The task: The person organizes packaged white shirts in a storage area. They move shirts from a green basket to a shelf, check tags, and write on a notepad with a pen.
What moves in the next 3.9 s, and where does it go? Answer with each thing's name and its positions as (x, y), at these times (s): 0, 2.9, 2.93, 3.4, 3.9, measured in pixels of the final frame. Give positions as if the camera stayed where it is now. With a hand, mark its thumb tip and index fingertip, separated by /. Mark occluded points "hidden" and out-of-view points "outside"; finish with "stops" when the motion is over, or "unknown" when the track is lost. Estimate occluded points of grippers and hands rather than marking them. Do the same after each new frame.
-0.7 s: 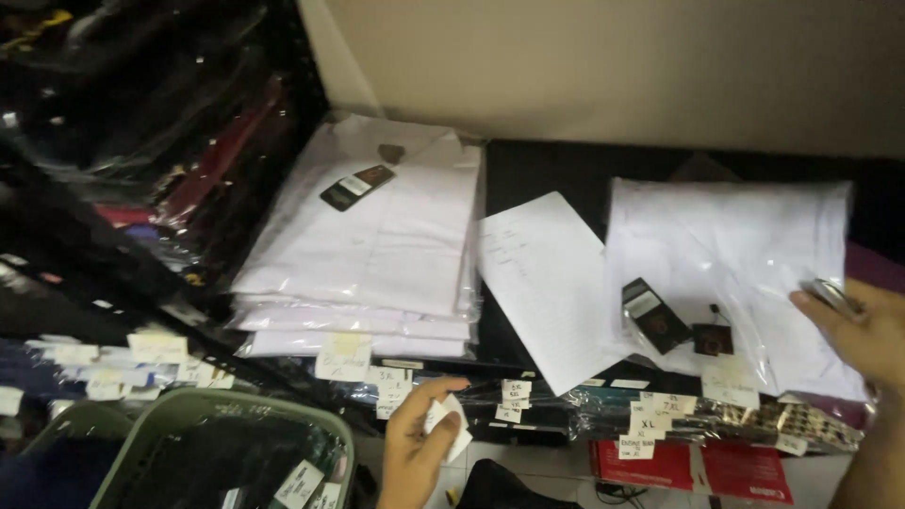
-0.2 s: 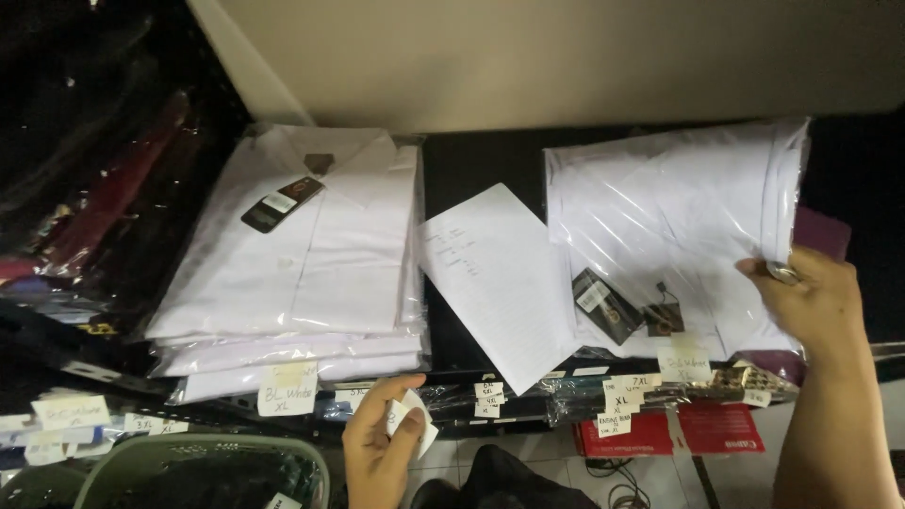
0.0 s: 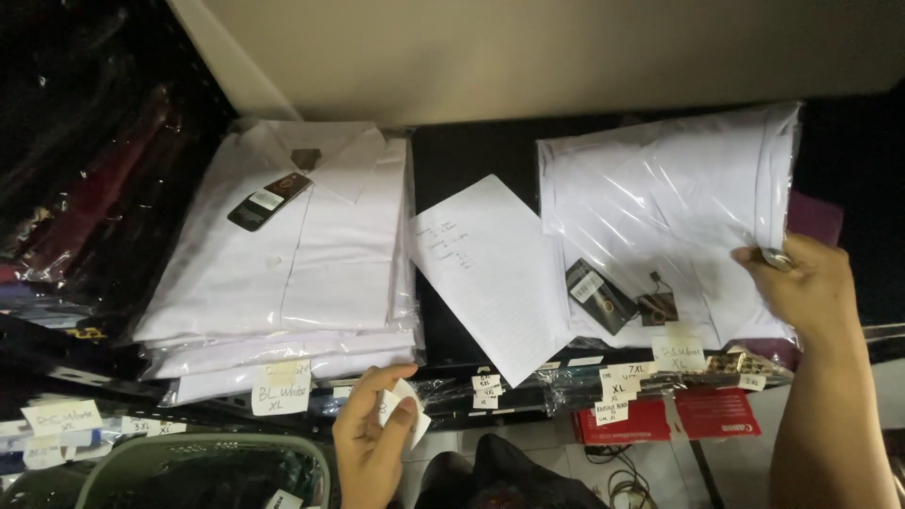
packaged white collared shirt: (283, 233) (283, 233) (283, 233) (276, 49) (270, 227)
packaged bluish-white shirt with two tags: (662, 229) (565, 237) stops
silver pen: (774, 259) (356, 295) (353, 289) (400, 53) (361, 307)
small white paper label: (403, 411) hidden hidden hidden outside
right hand: (740, 260)/(742, 248) (327, 317)/(296, 245) (327, 308)/(298, 246) (382, 34)/(360, 22) (330, 317)/(316, 257)

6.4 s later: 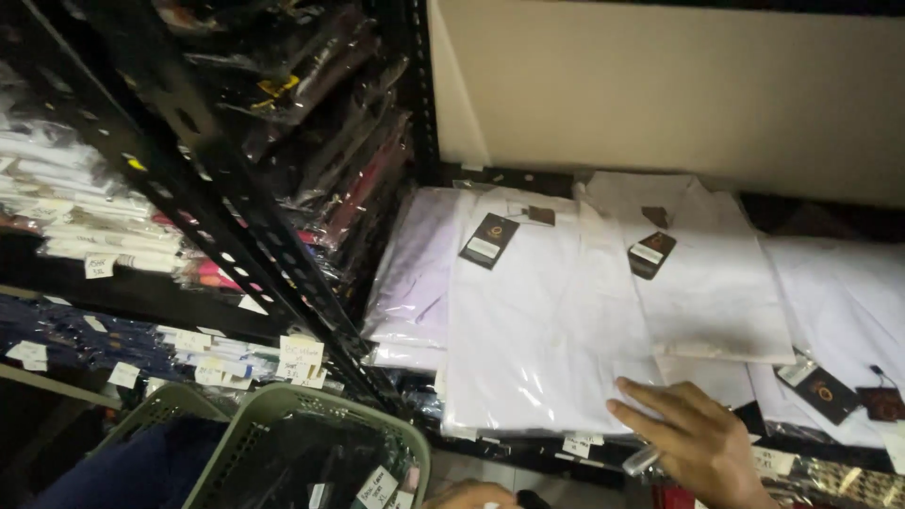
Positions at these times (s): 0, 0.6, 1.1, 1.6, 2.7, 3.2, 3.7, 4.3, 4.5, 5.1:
packaged white collared shirt: (686, 269) (686, 269) (686, 269) (686, 269) (686, 269) (686, 269) (686, 269) (686, 269) (686, 269) (678, 228)
packaged white open-collar shirt: (544, 314) (560, 319) (568, 320) (581, 340) (858, 368) (878, 368) outside stops
packaged pale lavender shirt: (417, 269) (417, 269) (417, 269) (417, 269) (417, 269) (497, 226) (446, 172) (489, 205) (479, 263) (596, 310)
packaged white shirt with brown tag: hidden hidden hidden hidden hidden (567, 308) (567, 308) (510, 292) (512, 349) (527, 376)
silver pen: (643, 460) (638, 464) (625, 465) (676, 495) hidden hidden hidden (541, 349) (564, 406) (736, 250)
small white paper label: (502, 488) (553, 445) (577, 444) (596, 464) (834, 504) hidden hidden hidden outside outside
right hand: (641, 425)/(618, 404) (667, 423)/(619, 413) (645, 418)/(611, 410) (663, 484)/(658, 422) outside unknown

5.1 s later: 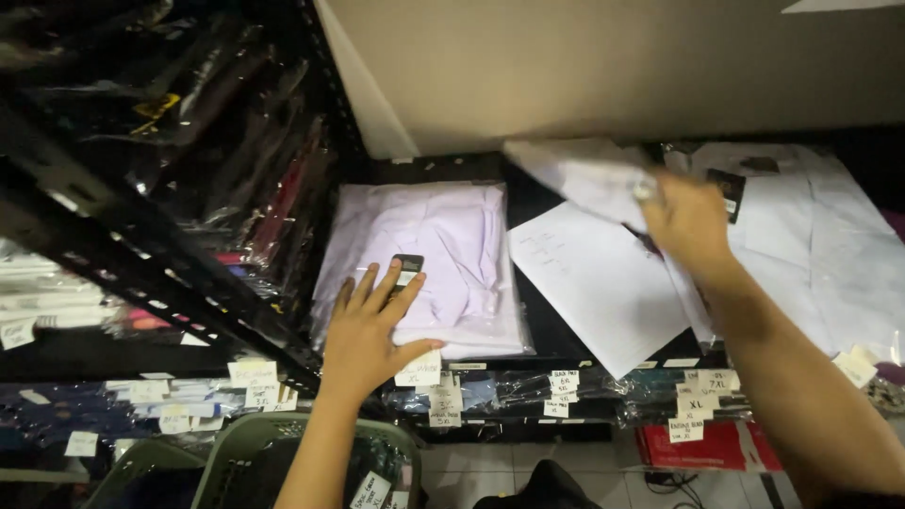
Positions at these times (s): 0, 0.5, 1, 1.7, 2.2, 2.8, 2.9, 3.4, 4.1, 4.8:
packaged white collared shirt: (591, 180) (403, 252) (410, 263) stops
packaged white open-collar shirt: (806, 252) (806, 252) (806, 252) (844, 220) (824, 250) (805, 235) (802, 233) (795, 224) (816, 231) (842, 230)
silver pen: (645, 191) (406, 343) (596, 324) outside (903, 310) (879, 326) (880, 325) (840, 349) (871, 336) hidden
small white paper label: (855, 366) (855, 366) (855, 366) (853, 366) (852, 366) (836, 331) (834, 330) (828, 330) (823, 337) (831, 345)
left hand: (442, 347)/(424, 277) (436, 352)/(412, 337) (362, 349)/(362, 364) (529, 334)/(514, 284) (529, 333)/(513, 284) (528, 334)/(514, 286) (529, 334)/(514, 285) (703, 458)/(680, 405) (769, 361)/(778, 321) (741, 323)/(769, 311)
right hand: (639, 199)/(640, 183) (426, 333)/(409, 292) (700, 349)/(713, 313) outside/(899, 246) (889, 347)/(892, 324) (880, 322)/(852, 303) (895, 332)/(855, 300) (788, 336)/(879, 344) (869, 331)/(851, 317) (867, 338)/(830, 322)

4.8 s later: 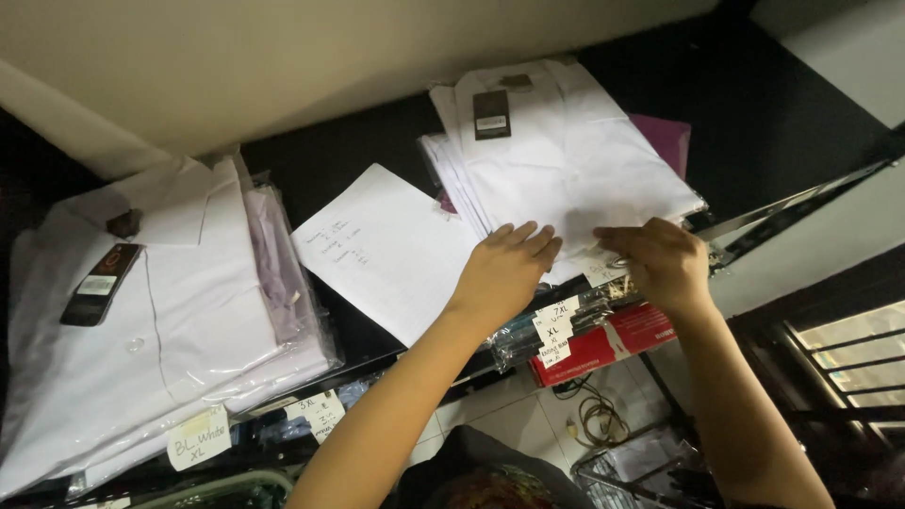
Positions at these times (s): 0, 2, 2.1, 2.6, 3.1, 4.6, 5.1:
packaged white open-collar shirt: (566, 158) hidden hidden hidden hidden (527, 166) (527, 166)
small white paper label: (605, 264) hidden hidden hidden hidden hidden (568, 281)
left hand: (538, 261)/(558, 243) outside outside outside outside outside (112, 415)/(24, 389)
right hand: (633, 248)/(604, 241) outside outside (490, 506)/(502, 483) outside/(512, 502) unknown

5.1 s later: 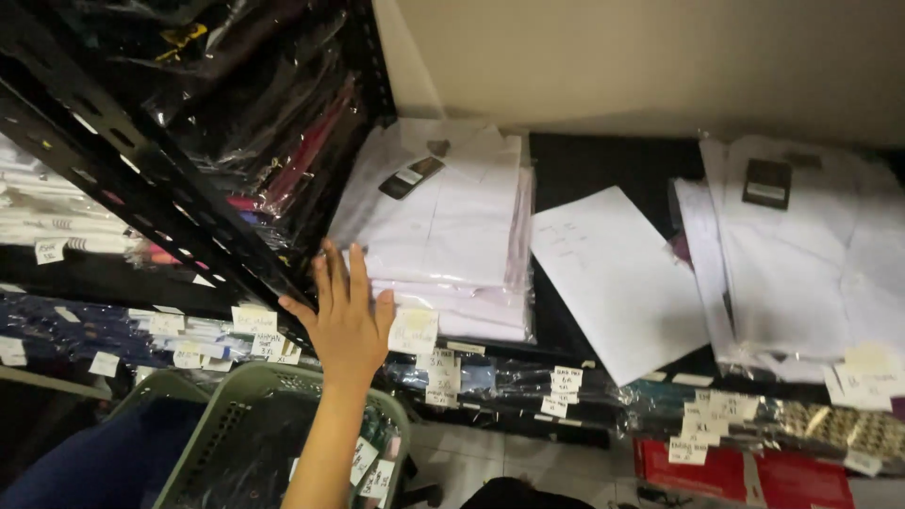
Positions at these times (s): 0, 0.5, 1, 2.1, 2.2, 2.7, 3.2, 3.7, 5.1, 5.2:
packaged white collared shirt: (431, 205) (431, 210) (431, 207) (433, 198) (435, 197) (433, 177) (439, 183) (441, 187) (440, 209) (440, 209)
packaged pale lavender shirt: (452, 297) (452, 297) hidden (403, 279) (402, 278) (404, 237) (405, 246) (405, 259) (436, 290) (436, 290)
silver pen: hidden hidden (431, 274) (445, 291) (443, 288) (459, 231) (456, 258) (466, 264) hidden hidden
left hand: (389, 291)/(357, 246) (414, 320)/(406, 288) (404, 316)/(398, 286) (404, 326)/(383, 301) (406, 325)/(388, 296) (392, 305)/(396, 280) (391, 261)/(384, 249) (397, 325)/(410, 306) (518, 398)/(509, 362) (553, 409)/(549, 369)

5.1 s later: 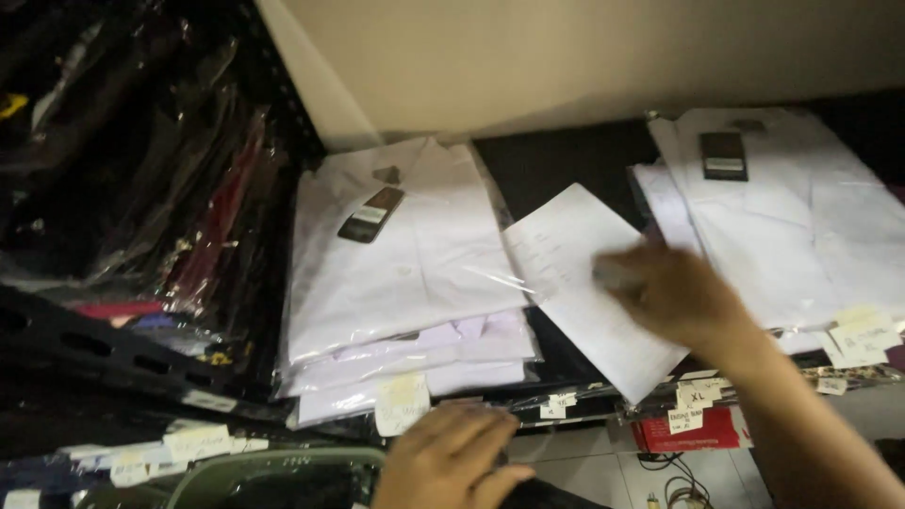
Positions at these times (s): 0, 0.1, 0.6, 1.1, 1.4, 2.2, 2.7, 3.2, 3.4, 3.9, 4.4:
packaged white open-collar shirt: (785, 219) (785, 219) (785, 219) (785, 219) (785, 219) (823, 186) (734, 213) (734, 213) (734, 213) hidden hidden
packaged bluish-white shirt with two tags: (670, 209) (670, 209) (670, 209) (670, 209) (670, 209) (722, 193) (694, 237) stops
white lined notepad: (594, 287) (595, 284) (622, 305) (641, 356) (632, 360) (632, 313) (645, 328) (627, 326) (615, 324) (622, 334) (656, 338)
silver pen: hidden hidden hidden (764, 322) (654, 285) (742, 261) (633, 281) (629, 273) (650, 253) (684, 231) (686, 249)
small white paper label: (865, 334) (865, 334) (865, 334) (865, 334) (865, 334) outside hidden hidden hidden hidden hidden
left hand: (539, 475)/(516, 425) (578, 469)/(561, 419) (591, 383)/(606, 372) (606, 420)/(618, 401) (608, 425)/(617, 406) (622, 355)/(632, 334) (659, 418)/(628, 341) (600, 353)/(594, 356) (599, 352)/(593, 354) (588, 360)/(592, 354) (604, 356)/(605, 352)
right hand: (611, 282)/(592, 267) (598, 323)/(596, 298) (611, 372)/(617, 338) (767, 287)/(684, 286) (620, 304)/(621, 275) (714, 263)/(713, 248) (612, 310)/(608, 277) (612, 311)/(599, 276) (625, 280)/(612, 257) (692, 217)/(652, 227) (679, 244)/(641, 247)

